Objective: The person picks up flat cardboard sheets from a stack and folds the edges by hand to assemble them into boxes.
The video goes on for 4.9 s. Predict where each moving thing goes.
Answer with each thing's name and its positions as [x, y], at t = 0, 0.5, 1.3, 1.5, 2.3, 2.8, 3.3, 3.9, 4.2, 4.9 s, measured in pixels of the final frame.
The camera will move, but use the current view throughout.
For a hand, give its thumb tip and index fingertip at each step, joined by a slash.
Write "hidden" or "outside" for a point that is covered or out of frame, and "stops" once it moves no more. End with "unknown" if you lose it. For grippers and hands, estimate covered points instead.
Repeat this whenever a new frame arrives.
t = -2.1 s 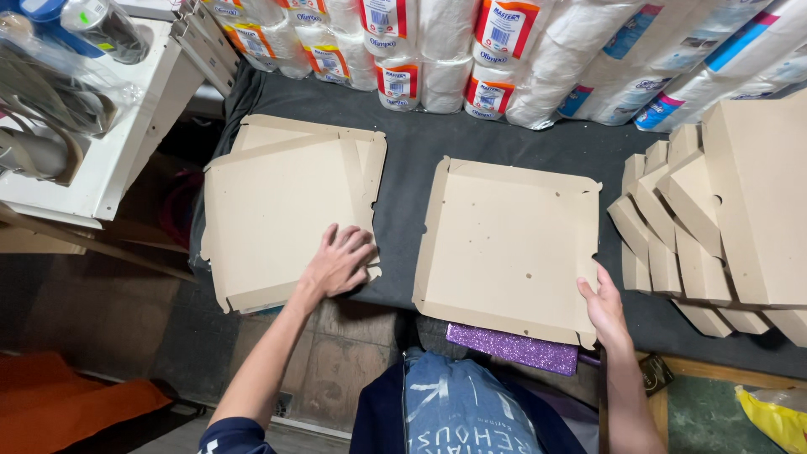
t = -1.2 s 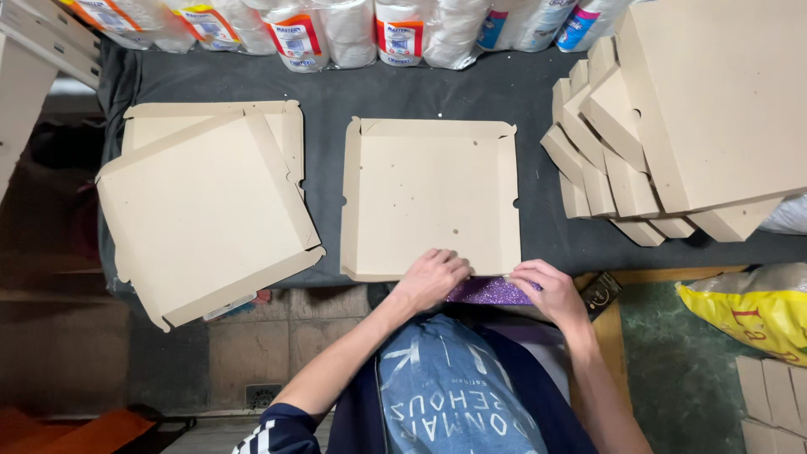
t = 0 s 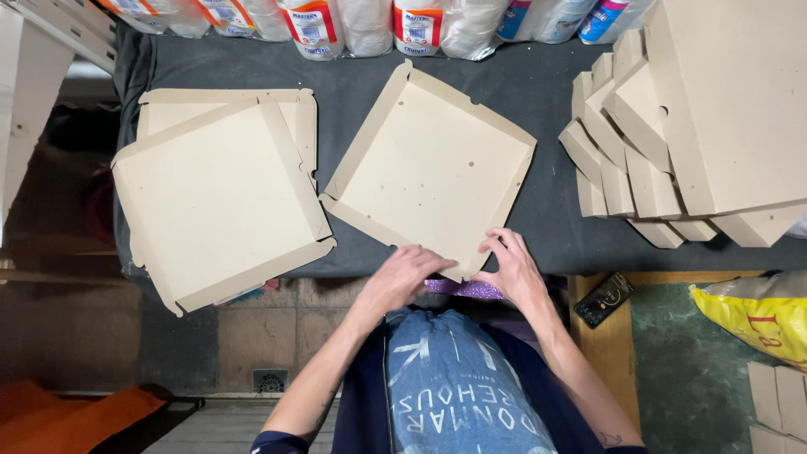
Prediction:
brown cardboard box sheet: [429, 172] [434, 171] [437, 166] [442, 174] [433, 171] [439, 171] [441, 175] [438, 168] [440, 168] [455, 135]
left hand: [428, 289]/[449, 266] [441, 247]/[431, 250] [389, 241]/[389, 237] [410, 275]/[429, 259] [434, 255]/[426, 256] [385, 241]/[387, 235] [410, 276]/[431, 257] [430, 255]/[422, 255] [428, 272]/[427, 258] [317, 244]/[353, 197]
right hand: [476, 279]/[482, 253] [479, 281]/[484, 280] [496, 257]/[496, 251] [469, 259]/[460, 244] [452, 277]/[462, 278] [483, 268]/[481, 258] [442, 282]/[450, 265] [436, 270]/[444, 273] [444, 270]/[455, 261] [542, 204]/[530, 183]

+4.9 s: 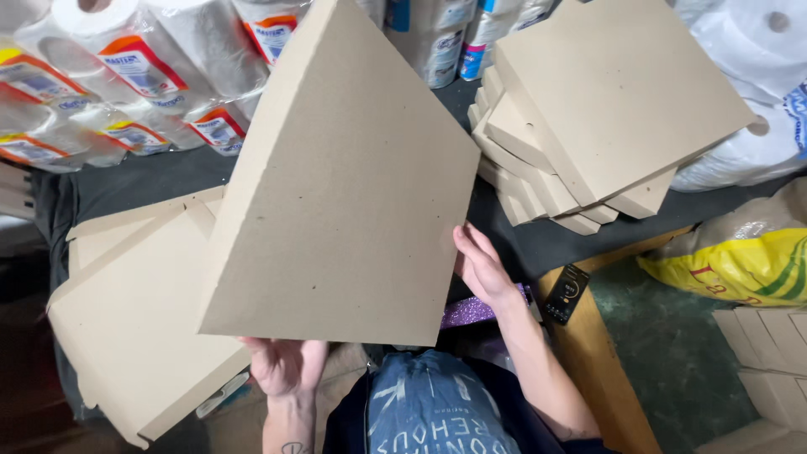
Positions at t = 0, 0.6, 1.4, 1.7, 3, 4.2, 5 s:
brown cardboard box sheet: [353, 195] [636, 73] [607, 110] stops
brown cardboard box sheet: [151, 322] [151, 322] [151, 322] [151, 322] [286, 289] [346, 248] [349, 242]
left hand: [239, 333]/[267, 278] [502, 91]/[489, 59] [430, 227]/[415, 213] [343, 333]/[331, 322] [204, 360]/[194, 346] [415, 326]/[406, 313] [378, 326]/[374, 308]
right hand: [456, 231]/[444, 214] [761, 99]/[756, 100] [553, 148]/[559, 145] [317, 280]/[313, 273] [376, 254]/[378, 243] [443, 301]/[440, 300] [442, 288]/[441, 289]

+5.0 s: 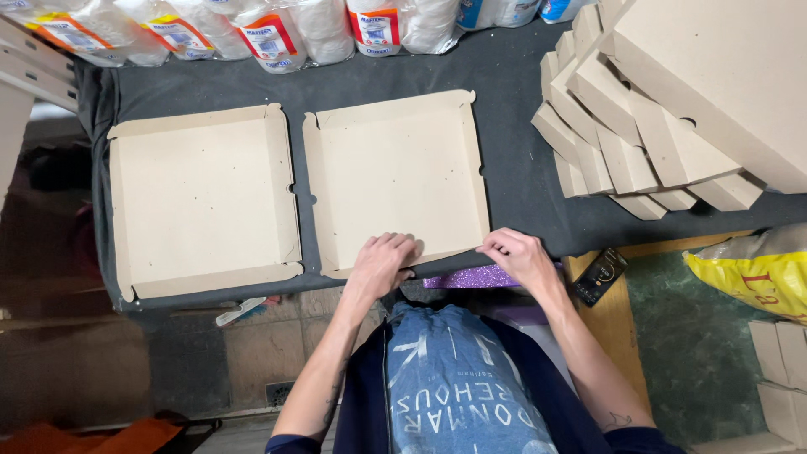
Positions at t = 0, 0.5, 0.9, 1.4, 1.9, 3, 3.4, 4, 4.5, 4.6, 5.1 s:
brown cardboard box sheet: [396, 185] [405, 168] [411, 167] [394, 176] [393, 172] [398, 170] [390, 170] [390, 171] [399, 168] [398, 163] [395, 172]
left hand: [412, 276]/[410, 257] [432, 295]/[450, 274] [434, 266]/[429, 258] [445, 259]/[437, 262] [370, 259]/[374, 254] [417, 258]/[409, 260] [424, 256]/[418, 259] [425, 252]/[418, 258] [362, 251]/[364, 246] [357, 255]/[363, 250] [394, 258]/[385, 253]
right hand: [485, 249]/[484, 250] [452, 274]/[452, 255] [463, 273]/[464, 270] [458, 263]/[459, 253] [471, 240]/[459, 235] [434, 268]/[439, 269] [439, 262]/[445, 265] [449, 264]/[451, 262] [468, 242]/[466, 237] [481, 226]/[473, 219] [434, 276]/[436, 262]

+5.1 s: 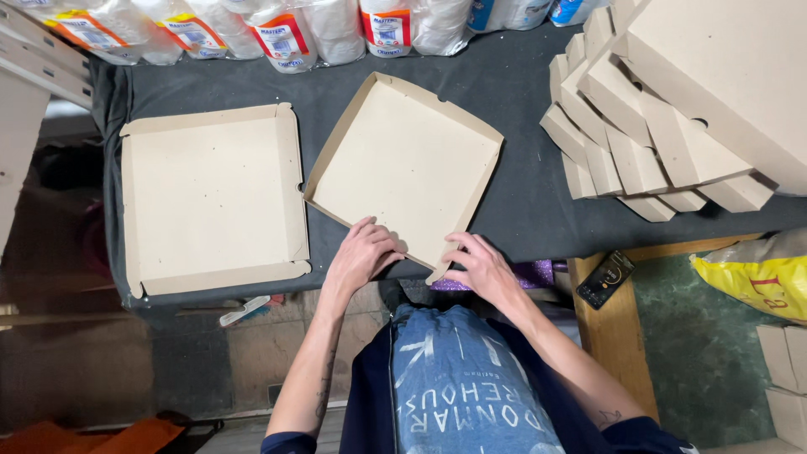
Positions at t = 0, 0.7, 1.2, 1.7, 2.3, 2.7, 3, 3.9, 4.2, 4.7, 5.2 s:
brown cardboard box sheet: [406, 173] [405, 170] [403, 174] [401, 171] [425, 132] [453, 127] [718, 80] [755, 40] stops
left hand: [404, 258]/[395, 252] [432, 251]/[420, 256] [431, 260]/[419, 262] [433, 256]/[423, 259] [385, 245]/[392, 243] [340, 234]/[349, 220] [470, 139]/[455, 83] outside [468, 190]/[469, 173] [362, 321]/[363, 311] [319, 323]/[319, 317]
right hand: [444, 276]/[446, 262] [455, 260]/[462, 261] [454, 271]/[462, 260] [450, 268]/[464, 259] [483, 228]/[486, 215] [578, 190]/[576, 166] outside outside [634, 156]/[646, 149] [304, 228]/[303, 208] [281, 221]/[290, 202]

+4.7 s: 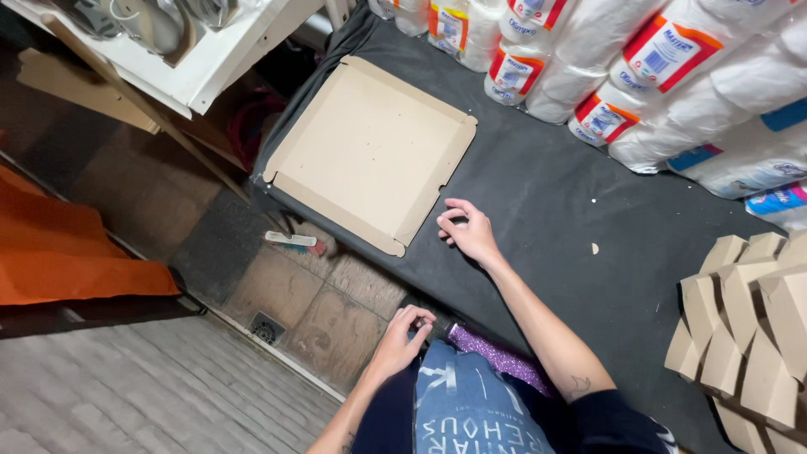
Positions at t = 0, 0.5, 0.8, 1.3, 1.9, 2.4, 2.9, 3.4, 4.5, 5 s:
brown cardboard box sheet: [372, 154] [372, 154] [366, 150] [366, 147] [458, 244] [558, 228] [546, 247] [548, 240] [540, 227] [536, 222]
left hand: [429, 326]/[434, 319] [390, 301]/[394, 296] [384, 284]/[388, 280] [391, 281]/[391, 271] [341, 219]/[379, 220] [464, 196]/[461, 183] [463, 213]/[477, 196] [556, 342]/[546, 335] [516, 348]/[536, 348] [521, 310]/[509, 306]
right hand: [440, 221]/[447, 205] [423, 203]/[436, 193] [420, 194]/[443, 197] [409, 180]/[420, 179] [547, 264]/[548, 244] [655, 306]/[663, 308] [614, 330]/[636, 294] [584, 361]/[586, 359] [542, 336]/[550, 312] [525, 334]/[530, 337]

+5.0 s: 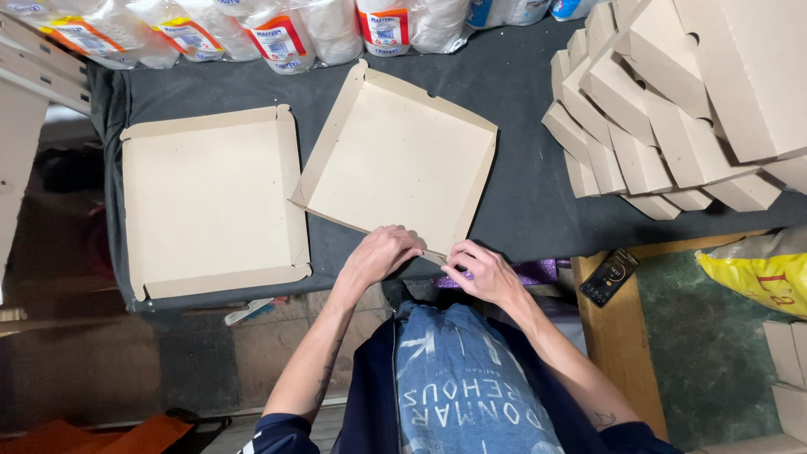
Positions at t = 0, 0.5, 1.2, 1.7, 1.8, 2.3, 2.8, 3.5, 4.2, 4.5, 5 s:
brown cardboard box sheet: [396, 164] [407, 166] [399, 184] [397, 180] [397, 180] [410, 171] [407, 178] [404, 167] [417, 124] [425, 111] [749, 33]
left hand: [426, 253]/[418, 255] [376, 249]/[375, 243] [423, 278]/[421, 272] [431, 263]/[425, 265] [432, 263]/[425, 266] [380, 267]/[381, 261] [421, 284]/[427, 271] [420, 262]/[420, 262] [397, 232]/[402, 228] [293, 233]/[292, 198] [481, 78]/[436, 5]
right hand: [445, 269]/[450, 268] [471, 254]/[466, 250] [451, 289]/[457, 282] [458, 274]/[465, 272] [455, 275]/[461, 272] [493, 230]/[492, 223] [446, 277]/[450, 263] [426, 271]/[434, 263] [471, 228]/[474, 216] [514, 187]/[503, 166] [771, 202]/outside

